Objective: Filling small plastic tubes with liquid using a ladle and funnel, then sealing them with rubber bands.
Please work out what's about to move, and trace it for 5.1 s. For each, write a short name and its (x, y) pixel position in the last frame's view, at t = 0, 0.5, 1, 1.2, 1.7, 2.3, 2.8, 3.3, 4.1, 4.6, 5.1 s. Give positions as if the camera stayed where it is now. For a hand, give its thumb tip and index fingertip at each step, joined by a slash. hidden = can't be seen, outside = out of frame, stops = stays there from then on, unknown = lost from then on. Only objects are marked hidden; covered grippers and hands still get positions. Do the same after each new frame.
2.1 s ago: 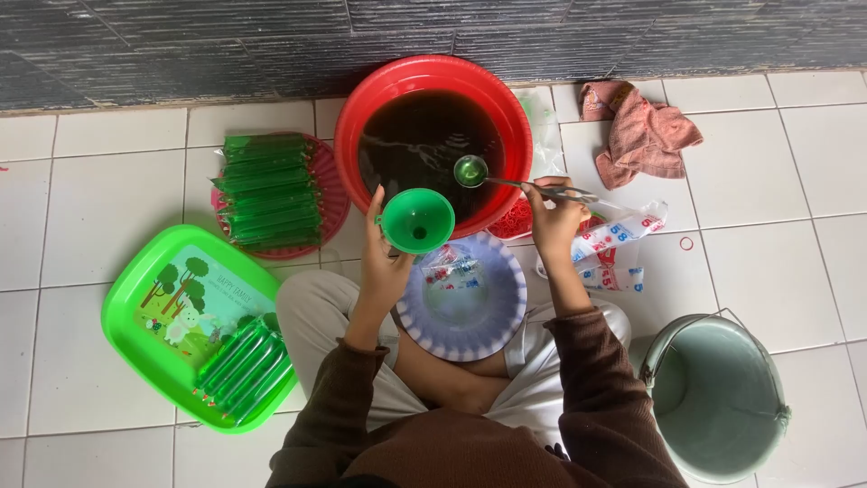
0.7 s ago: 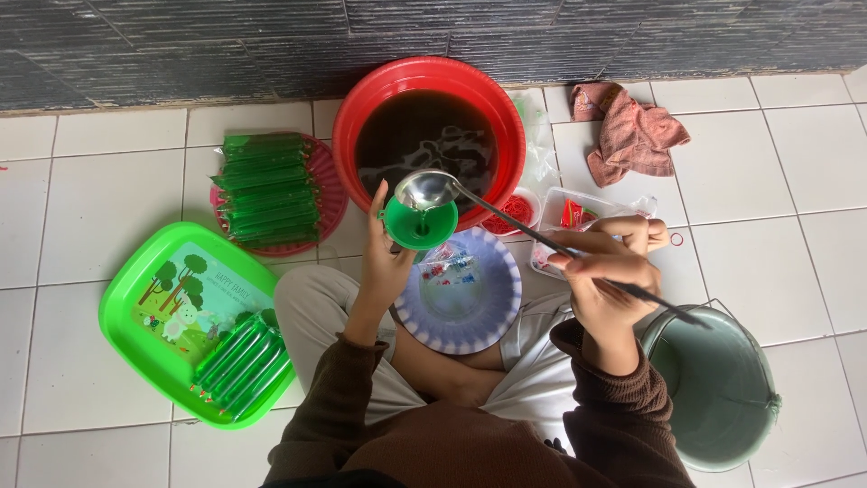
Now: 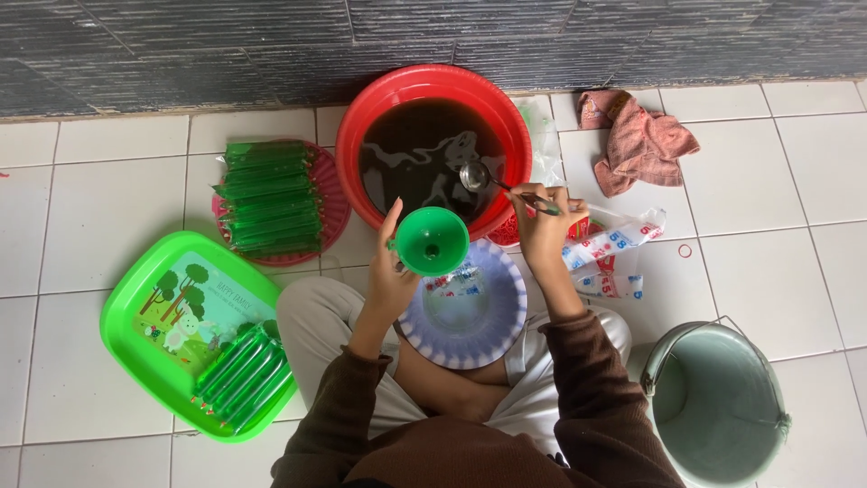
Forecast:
metal ladle: (503, 187) (499, 195) (507, 185) (516, 182) (524, 239) (514, 272) (515, 176) (495, 193) (491, 254) (475, 328) (461, 352)
green funnel: (431, 243) (430, 234) (431, 245) (426, 247) (423, 249) (419, 249) (413, 233) (403, 215) (380, 185) (418, 233) (438, 265)
plastic tube of green liquid: hidden hidden hidden hidden hidden hidden (416, 271) (412, 262) (405, 247) (426, 269) (436, 275)
left hand: (432, 251)/(394, 198) (429, 249)/(404, 216) (428, 253)/(403, 205) (427, 255)/(397, 205) (424, 256)/(391, 207) (422, 259)/(389, 211) (416, 247)/(379, 197) (406, 234)/(367, 185) (395, 209)/(346, 129) (422, 243)/(386, 193) (431, 278)/(432, 263)
right hand: (512, 190)/(519, 191) (501, 200)/(515, 199) (523, 187)/(543, 188) (541, 185)/(564, 185) (552, 242)/(579, 243) (545, 292)/(562, 301) (533, 200)/(548, 209) (501, 202)/(507, 202) (509, 266)/(498, 277) (480, 349)/(483, 338) (474, 299)/(483, 275)

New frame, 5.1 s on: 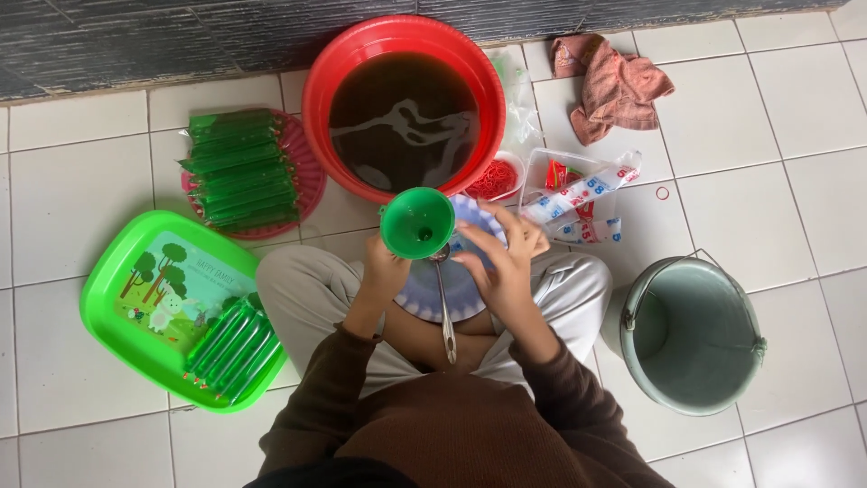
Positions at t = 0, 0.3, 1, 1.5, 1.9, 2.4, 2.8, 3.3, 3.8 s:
green funnel: (417, 224) (475, 197) (459, 279) stops
plastic tube of green liquid: (413, 230) (419, 233) (434, 242) (433, 227) (448, 232) (443, 217) (454, 249) (451, 253) (447, 255)
left hand: (413, 240)/(413, 225) (435, 236)/(423, 201) (452, 221)/(437, 198) (457, 192)/(449, 165) (458, 209)/(455, 197) (461, 186)/(452, 198) (465, 212)/(448, 222) (455, 212)/(441, 239) (451, 227)/(432, 232)
right hand: (452, 249)/(458, 223) (485, 232)/(492, 227) (459, 233)/(460, 215) (432, 201)/(443, 193) (432, 195)/(437, 193) (410, 236)/(452, 174) (464, 228)/(433, 228) (455, 214)/(422, 221) (453, 234)/(421, 228)

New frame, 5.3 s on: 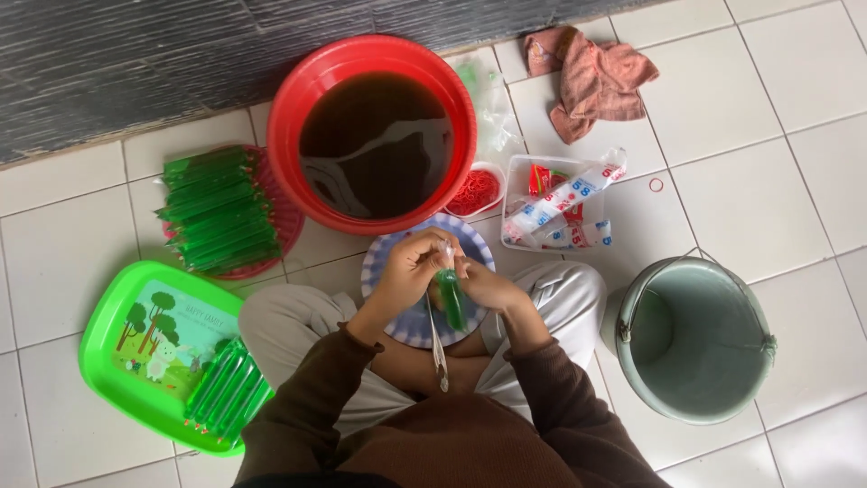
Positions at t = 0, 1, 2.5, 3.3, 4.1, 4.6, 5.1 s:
plastic tube of green liquid: (450, 296) (443, 261) (403, 279) (460, 369) (407, 330) (395, 331) (410, 282)
left hand: (457, 258)/(457, 269) (455, 224)/(454, 236) (387, 240)/(393, 252) (444, 293)/(443, 307) (401, 294)/(404, 305) (401, 306)/(396, 320) (429, 300)/(423, 303)
right hand: (447, 278)/(446, 277) (476, 188)/(479, 188) (441, 288)/(442, 299) (469, 369)/(471, 381) (519, 334)/(515, 343) (478, 299)/(474, 315) (416, 306)/(407, 304)

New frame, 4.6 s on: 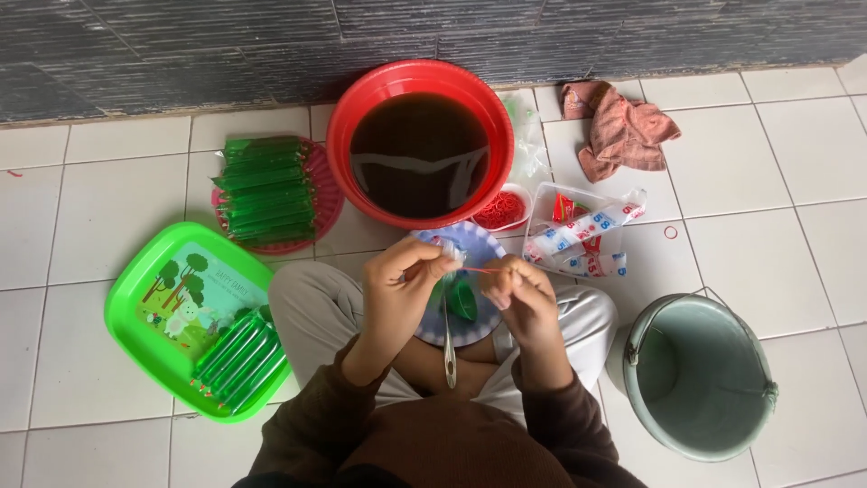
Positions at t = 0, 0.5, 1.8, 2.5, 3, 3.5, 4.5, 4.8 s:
plastic tube of green liquid: (451, 274) (459, 249) (436, 253) (449, 262) (446, 261) (438, 278) (439, 284) (440, 299)
left hand: (461, 251)/(453, 266) (478, 261)/(472, 263) (458, 255)/(459, 264) (442, 287)/(440, 271) (429, 278)/(433, 269) (430, 285)/(433, 270) (455, 300)/(454, 256) (459, 286)/(460, 256)
right hand: (515, 277)/(507, 294) (458, 275)/(448, 276) (447, 272)/(444, 269) (448, 278)/(452, 285) (447, 284)/(452, 288) (451, 278)/(447, 279) (448, 289)/(438, 282) (448, 270)/(445, 267)

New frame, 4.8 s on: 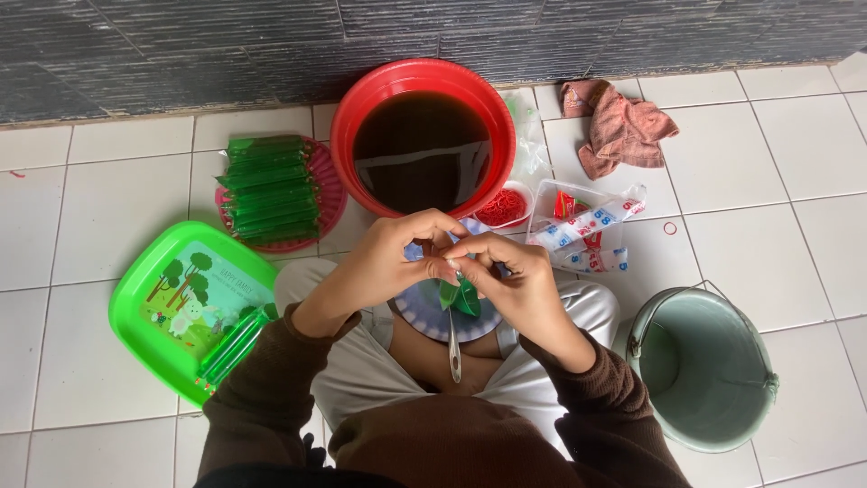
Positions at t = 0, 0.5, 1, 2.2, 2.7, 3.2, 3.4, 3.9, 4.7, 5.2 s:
plastic tube of green liquid: (448, 289) (437, 259) (454, 251) (436, 264) (432, 292) (456, 320) (453, 272) (434, 299) (445, 316) (441, 347)
red rubber band: hidden hidden (460, 230) (434, 240) (443, 260) (455, 275) (449, 259) (434, 256) (456, 267) (471, 275)
left hand: (467, 276)/(467, 246) (454, 238)/(445, 234) (466, 253)/(466, 260) (417, 226)/(419, 223) (427, 244)/(437, 263) (445, 259)/(444, 271) (433, 250)/(447, 271) (435, 255)/(412, 254) (446, 260)/(451, 258) (453, 263)/(461, 275)
right hand: (456, 261)/(452, 257) (453, 249)/(445, 230) (453, 231)/(469, 196) (452, 231)/(447, 215) (477, 250)/(464, 238) (493, 264)/(500, 241) (488, 246)/(465, 189) (440, 266)/(456, 193) (458, 255)/(459, 229) (498, 271)/(502, 272)

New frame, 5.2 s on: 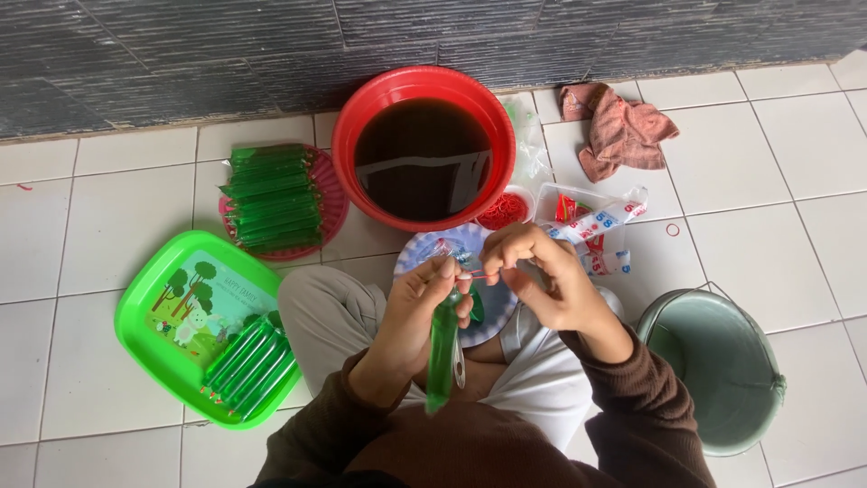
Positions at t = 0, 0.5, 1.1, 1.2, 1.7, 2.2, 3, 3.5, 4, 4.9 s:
plastic tube of green liquid: (442, 350) (442, 336) (452, 308) (439, 291) (433, 284) (428, 289) (431, 297) (448, 363) (431, 294) (441, 302)
red rubber band: (470, 277) (459, 270) (467, 278) (473, 260) (459, 254) (446, 248) (469, 289) (485, 318) (464, 266) (431, 263)
left hand: (453, 265)/(461, 277) (450, 258)/(469, 262) (455, 273)/(466, 269) (463, 277)/(474, 269) (453, 270)/(441, 251) (454, 262)/(459, 257) (468, 288)/(466, 288) (483, 317)/(484, 314) (456, 278)/(446, 262) (413, 264)/(426, 251)
right hand: (498, 272)/(501, 273) (483, 270)/(490, 290) (507, 258)/(503, 203) (496, 264)/(508, 212) (468, 270)/(477, 254) (503, 260)/(478, 236) (502, 261)/(469, 255) (523, 313)/(516, 263) (474, 261)/(488, 191) (448, 316)/(420, 294)

